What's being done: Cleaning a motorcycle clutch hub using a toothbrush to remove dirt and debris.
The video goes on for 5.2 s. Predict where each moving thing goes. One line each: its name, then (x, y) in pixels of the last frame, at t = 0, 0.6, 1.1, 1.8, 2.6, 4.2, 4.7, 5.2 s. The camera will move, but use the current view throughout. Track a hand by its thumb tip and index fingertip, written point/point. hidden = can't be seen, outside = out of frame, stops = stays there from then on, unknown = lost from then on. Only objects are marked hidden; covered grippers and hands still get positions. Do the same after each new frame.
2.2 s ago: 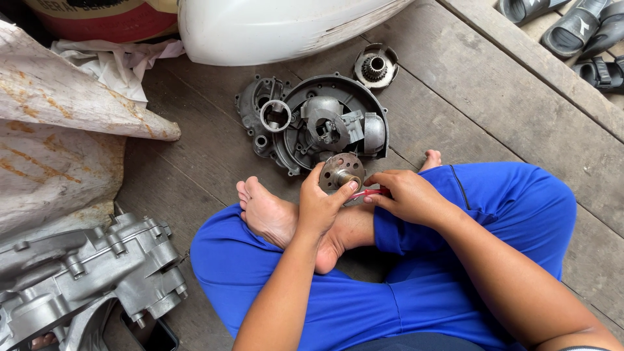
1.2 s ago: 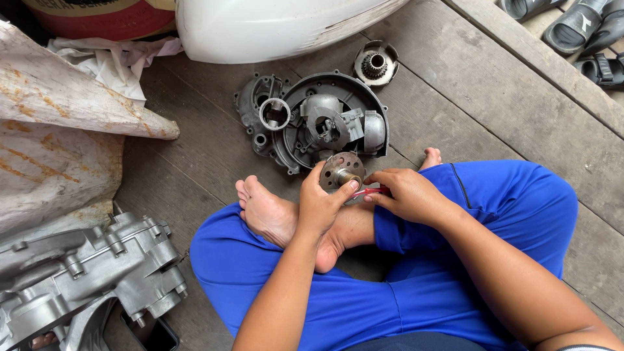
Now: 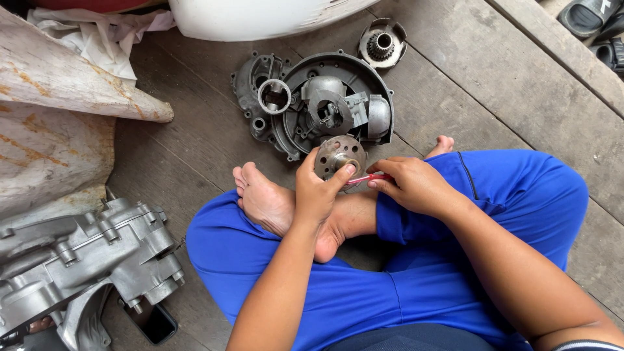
round perforated metal clutch hub: (340, 160) (341, 160) (343, 164) (351, 170) (356, 173) (342, 171) (337, 182) (305, 186)
red-pink toothbrush: (369, 178) (369, 178) (370, 179) (375, 181) (405, 146) (383, 147) (372, 154) (338, 155)
left hand: (358, 168)/(342, 149) (356, 168)/(339, 148) (360, 170)/(344, 153) (365, 180)/(352, 157) (390, 194)/(363, 157) unknown
right hand: (372, 183)/(373, 175) (371, 183)/(372, 175) (374, 184)/(373, 174) (374, 187)/(380, 172) (375, 172)/(371, 168) (359, 171)/(357, 171) (356, 182)/(358, 182) (325, 182)/(323, 181)

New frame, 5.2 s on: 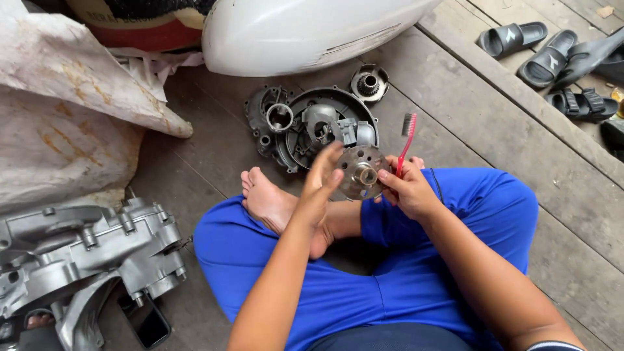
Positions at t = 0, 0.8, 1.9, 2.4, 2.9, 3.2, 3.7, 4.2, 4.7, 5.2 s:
round perforated metal clutch hub: (363, 173) (335, 167) (350, 163) (355, 163) (360, 164) (363, 165) (363, 166) (361, 165) (365, 166) (368, 166)
red-pink toothbrush: (404, 151) (366, 164) (381, 192) (398, 180) (395, 186) (385, 202) (394, 193) (405, 184) stops
left hand: (349, 172)/(338, 142) (304, 150)/(338, 132) (317, 150)/(346, 131) (318, 150)/(352, 133) (323, 151)/(359, 134) (324, 151)/(363, 135) (323, 150)/(363, 134) (320, 153)/(361, 134) (336, 154)/(365, 136) (337, 152)/(370, 136)
right hand: (383, 173)/(381, 173) (377, 184)/(367, 168) (393, 210)/(381, 194) (406, 207)/(394, 192) (409, 205)/(398, 192) (407, 212)/(395, 199) (407, 210)/(398, 197) (412, 209)/(400, 194) (414, 209)/(403, 195) (421, 202)/(411, 187)

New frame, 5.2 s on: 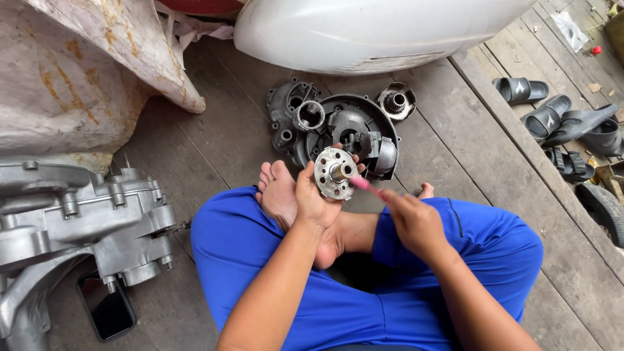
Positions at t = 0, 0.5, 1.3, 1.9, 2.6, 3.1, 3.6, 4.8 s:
red-pink toothbrush: (375, 191) (365, 199) (354, 209) (370, 193) (373, 188) (370, 195) (374, 192) (374, 191)
right hand: (387, 205)/(377, 192) (379, 211)/(370, 200) (374, 215)/(366, 206) (381, 210)/(371, 199) (379, 212)/(373, 202) (376, 214)/(372, 206) (379, 211)/(378, 206) (380, 209)/(377, 203)

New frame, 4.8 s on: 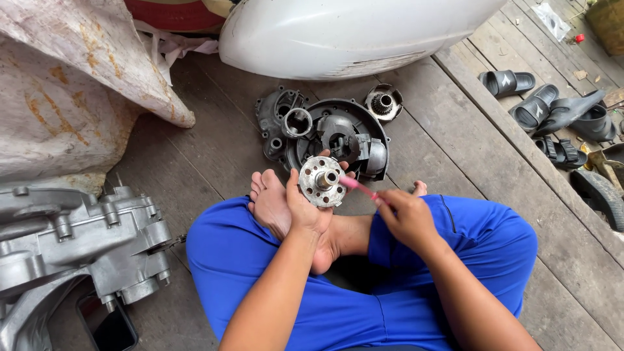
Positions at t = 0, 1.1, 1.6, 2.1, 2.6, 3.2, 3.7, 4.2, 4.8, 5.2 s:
red-pink toothbrush: (367, 192) (361, 200) (358, 204) (356, 205) (362, 198) (355, 213) (356, 211) (356, 209) (354, 215) (363, 201)
right hand: (374, 209)/(371, 204) (376, 208)/(373, 202) (376, 210)/(374, 204) (372, 212)/(370, 205) (375, 209)/(373, 202) (372, 218)/(368, 212) (372, 215)/(371, 211) (372, 216)/(369, 209) (368, 223)/(364, 216) (377, 211)/(372, 205)

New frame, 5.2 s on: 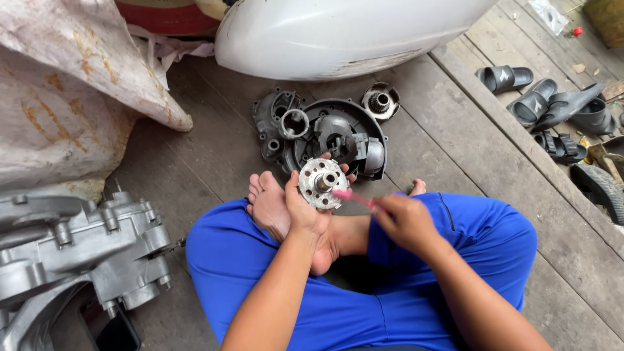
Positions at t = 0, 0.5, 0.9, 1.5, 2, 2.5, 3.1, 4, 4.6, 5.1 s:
red-pink toothbrush: (361, 200) (363, 196) (354, 213) (360, 200) (364, 193) (364, 195) (364, 195) (362, 199) stops

